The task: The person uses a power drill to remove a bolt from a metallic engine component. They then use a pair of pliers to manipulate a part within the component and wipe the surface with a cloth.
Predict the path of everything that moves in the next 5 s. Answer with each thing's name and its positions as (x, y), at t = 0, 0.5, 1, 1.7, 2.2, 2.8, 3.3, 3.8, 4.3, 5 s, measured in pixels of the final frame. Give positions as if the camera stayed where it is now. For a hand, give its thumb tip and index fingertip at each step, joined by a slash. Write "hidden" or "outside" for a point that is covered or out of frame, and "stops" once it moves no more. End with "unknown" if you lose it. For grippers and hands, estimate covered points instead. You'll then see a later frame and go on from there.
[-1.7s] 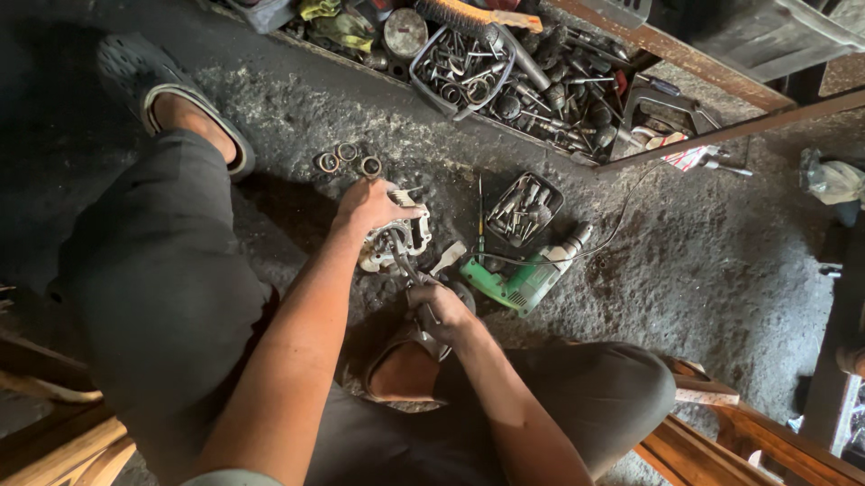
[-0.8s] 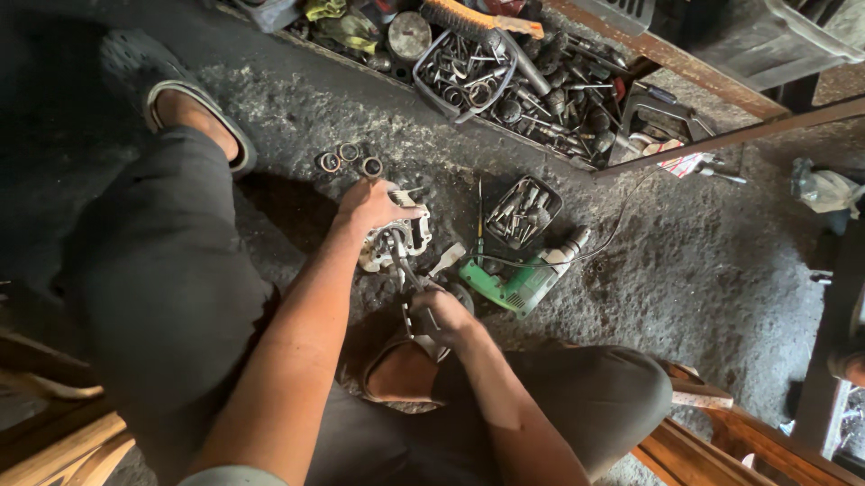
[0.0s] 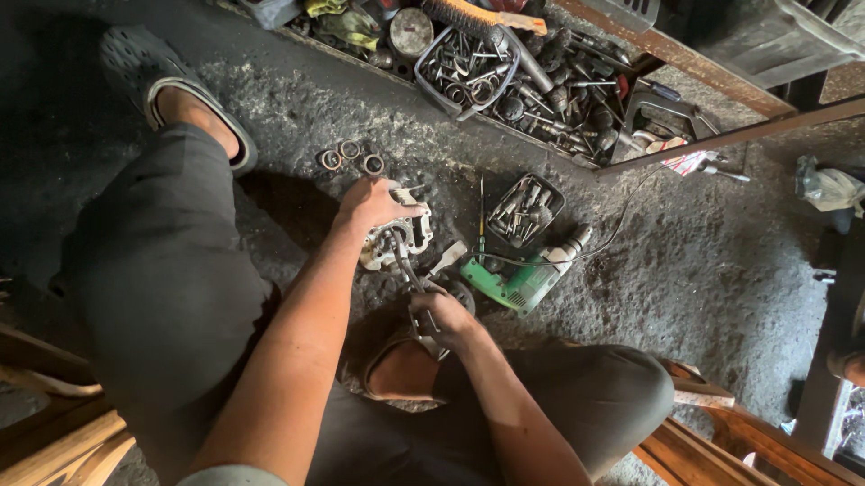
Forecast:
silver engine cylinder head: (396, 234) (397, 233) (392, 234) (384, 222) (384, 222) (387, 219) (392, 205) (381, 205) (384, 204) (402, 240)
metal locking pliers: (412, 277) (412, 276) (426, 287) (440, 268) (470, 244) (468, 238) (457, 248) (447, 249) (442, 250) (420, 283)
left hand: (422, 215)/(400, 193) (422, 214)/(396, 187) (418, 197)/(395, 182) (416, 166)/(405, 158) (162, 77)/(143, 98) (344, 172)/(335, 188) (372, 130)/(356, 134) (327, 184)/(334, 194) (348, 185)/(348, 204) (409, 233)/(391, 213)
right hand: (413, 304)/(407, 297) (409, 300)/(402, 285) (431, 323)/(421, 309) (442, 298)/(429, 274) (459, 274)/(457, 259) (456, 273)/(450, 252) (448, 276)/(444, 256) (438, 278)/(431, 255) (433, 277)/(428, 257) (430, 318)/(421, 304)

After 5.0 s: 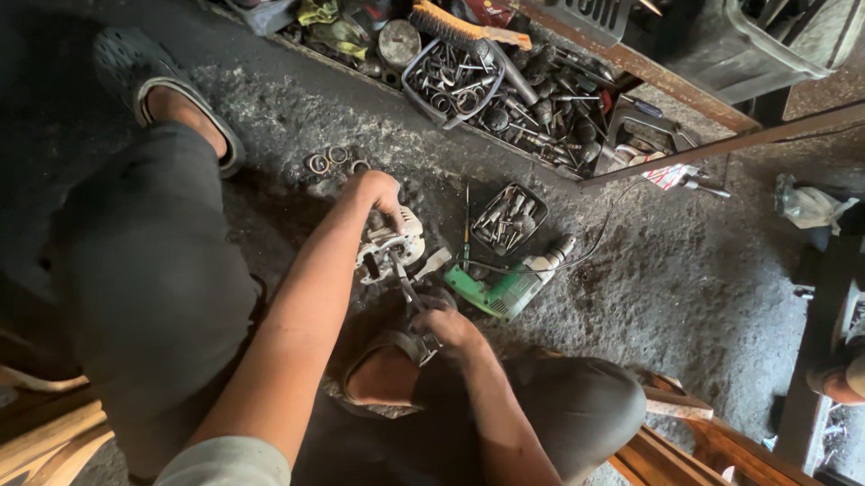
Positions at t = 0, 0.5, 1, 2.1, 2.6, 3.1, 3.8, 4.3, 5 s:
metal locking pliers: (408, 289) (403, 289) (399, 287) (404, 287) (410, 288) (431, 297) (445, 269) (456, 259) (479, 253)
left hand: (399, 240)/(381, 219) (383, 237)/(380, 209) (385, 237)/(383, 209) (383, 235)/(381, 205) (384, 235)/(381, 206) (386, 228)/(371, 209) (409, 209)/(401, 188) (407, 165)/(398, 169) (409, 162)/(375, 143)
right hand: (416, 324)/(408, 310) (414, 324)/(408, 309) (405, 316)/(395, 305) (408, 329)/(401, 318) (401, 324)/(400, 312) (427, 339)/(423, 327) (442, 315)/(435, 298) (454, 305)/(443, 287) (462, 283)/(456, 281)

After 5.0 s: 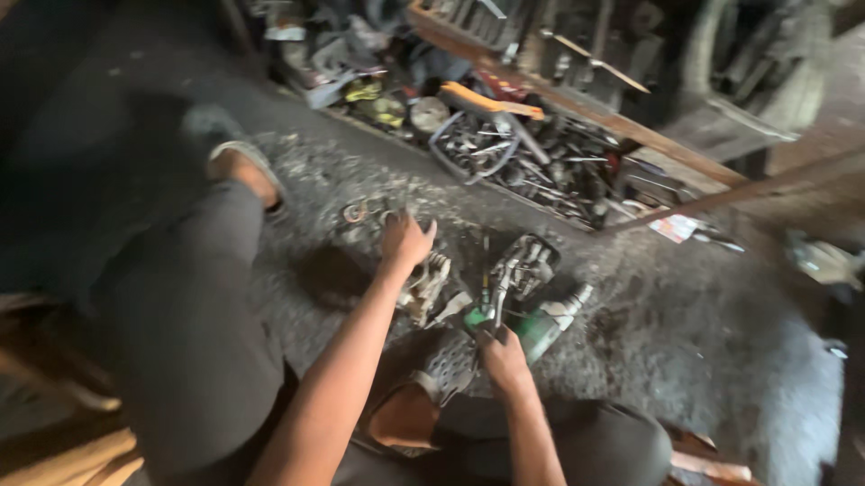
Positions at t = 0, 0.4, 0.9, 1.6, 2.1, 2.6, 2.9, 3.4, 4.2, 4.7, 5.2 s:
silver engine cylinder head: (424, 283) (433, 290) (414, 271) (413, 233) (413, 233) (413, 233) (413, 233) (413, 233) (391, 233) (379, 237) (379, 237)
metal locking pliers: (499, 302) (747, 166) hidden hidden hidden hidden hidden hidden hidden hidden hidden
dark grey cloth rag: (334, 57) (334, 57) (334, 57) (334, 57) (334, 57) (334, 57) (334, 57) (334, 57) (334, 57) (334, 57) (340, 128)
left hand: (434, 218)/(403, 201) (453, 260)/(424, 249) (422, 235)/(398, 230) (371, 101)/(342, 64) (324, 123)/(309, 87) (336, 95)/(321, 66) (380, 83)/(358, 74) (360, 203)/(350, 187) (359, 204)/(347, 197) (348, 147)/(332, 129) (339, 133)/(322, 114)
right hand: (482, 330)/(476, 329) (685, 196)/(683, 201) (636, 225)/(628, 214) (515, 300)/(530, 264) (503, 303)/(506, 252) (616, 293)/(619, 264) (511, 315)/(511, 305) (467, 278)/(466, 275) (408, 276)/(404, 276) (399, 311)/(401, 303) (414, 272)/(418, 248)

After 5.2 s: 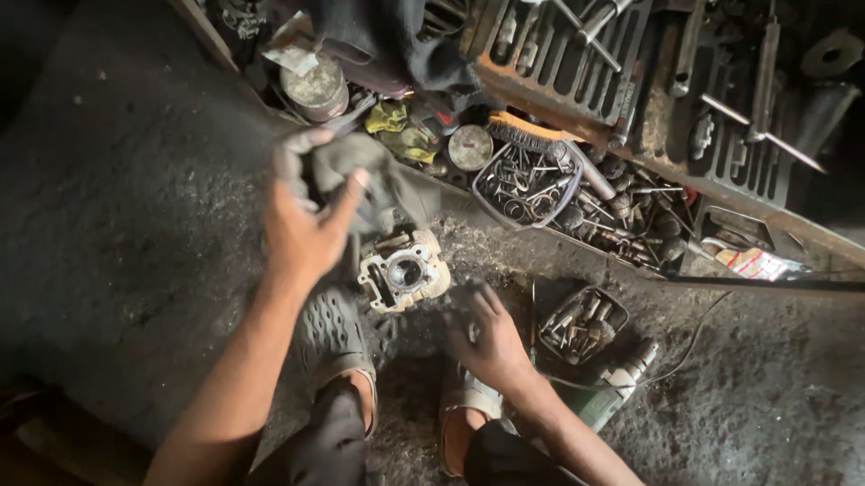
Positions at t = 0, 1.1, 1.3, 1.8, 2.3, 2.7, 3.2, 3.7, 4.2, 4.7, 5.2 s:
silver engine cylinder head: (404, 270) (425, 268) (422, 266) (418, 267) (418, 264) (420, 264) (414, 271) (420, 263) stops
dark grey cloth rag: (362, 182) (422, 297) (429, 289) (439, 323) (423, 303) (430, 313) (405, 306) (399, 293) (384, 293) (389, 299) (399, 296)
left hand: (360, 178)/(337, 154) (414, 230)/(387, 214) (409, 224)/(386, 208) (405, 228)/(387, 209) (404, 229)/(388, 207) (408, 226)/(394, 207) (406, 216)/(397, 215) (407, 213)/(389, 208) stops
right hand: (449, 326)/(452, 296) (421, 293)/(418, 289) (438, 294)/(437, 286) (442, 304)/(423, 307) (412, 302)/(419, 296) (412, 310)/(414, 306) (406, 316)/(393, 297) (400, 290)/(393, 271) (394, 296)/(382, 274) (399, 295)/(392, 280) (417, 308)/(408, 287)

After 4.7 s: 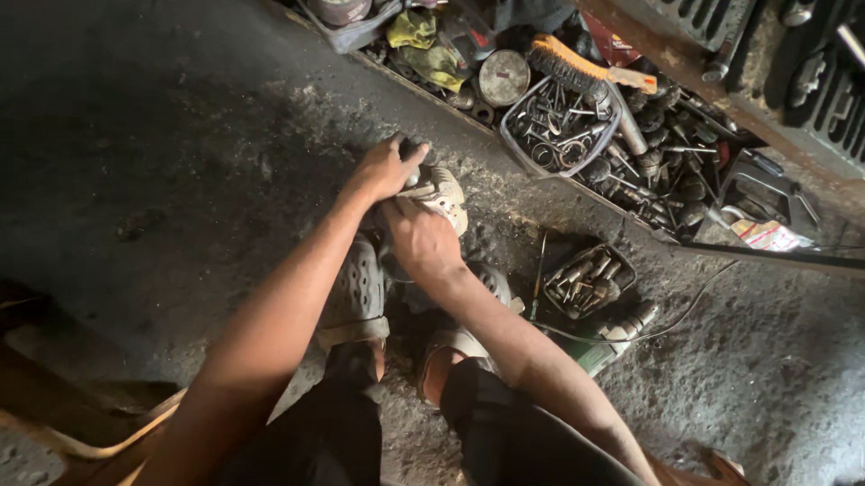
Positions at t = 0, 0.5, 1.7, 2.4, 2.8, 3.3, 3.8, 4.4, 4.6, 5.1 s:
silver engine cylinder head: (430, 204) (431, 204) (413, 213) (421, 214) (424, 213) (423, 213) (418, 192) stops
dark grey cloth rag: (397, 236) (407, 234) (437, 223) (426, 286) (416, 252) (417, 304) (452, 250) (438, 229) (444, 226) (481, 250)
left hand: (428, 148)/(398, 134) (424, 151)/(399, 138) (412, 147)/(387, 134) (415, 153)/(393, 142) (417, 153)/(394, 137) (422, 153)/(398, 132) (451, 246)/(452, 218) (432, 218)/(436, 224) (440, 240)/(450, 234) (479, 282)/(471, 242)
right hand: (405, 234)/(398, 217) (421, 249)/(414, 227) (444, 235)/(433, 213) (429, 286)/(423, 265) (419, 263)/(420, 243) (428, 276)/(418, 284) (480, 237)/(483, 244) (457, 256)/(448, 226) (459, 265)/(448, 225) (495, 240)/(474, 237)

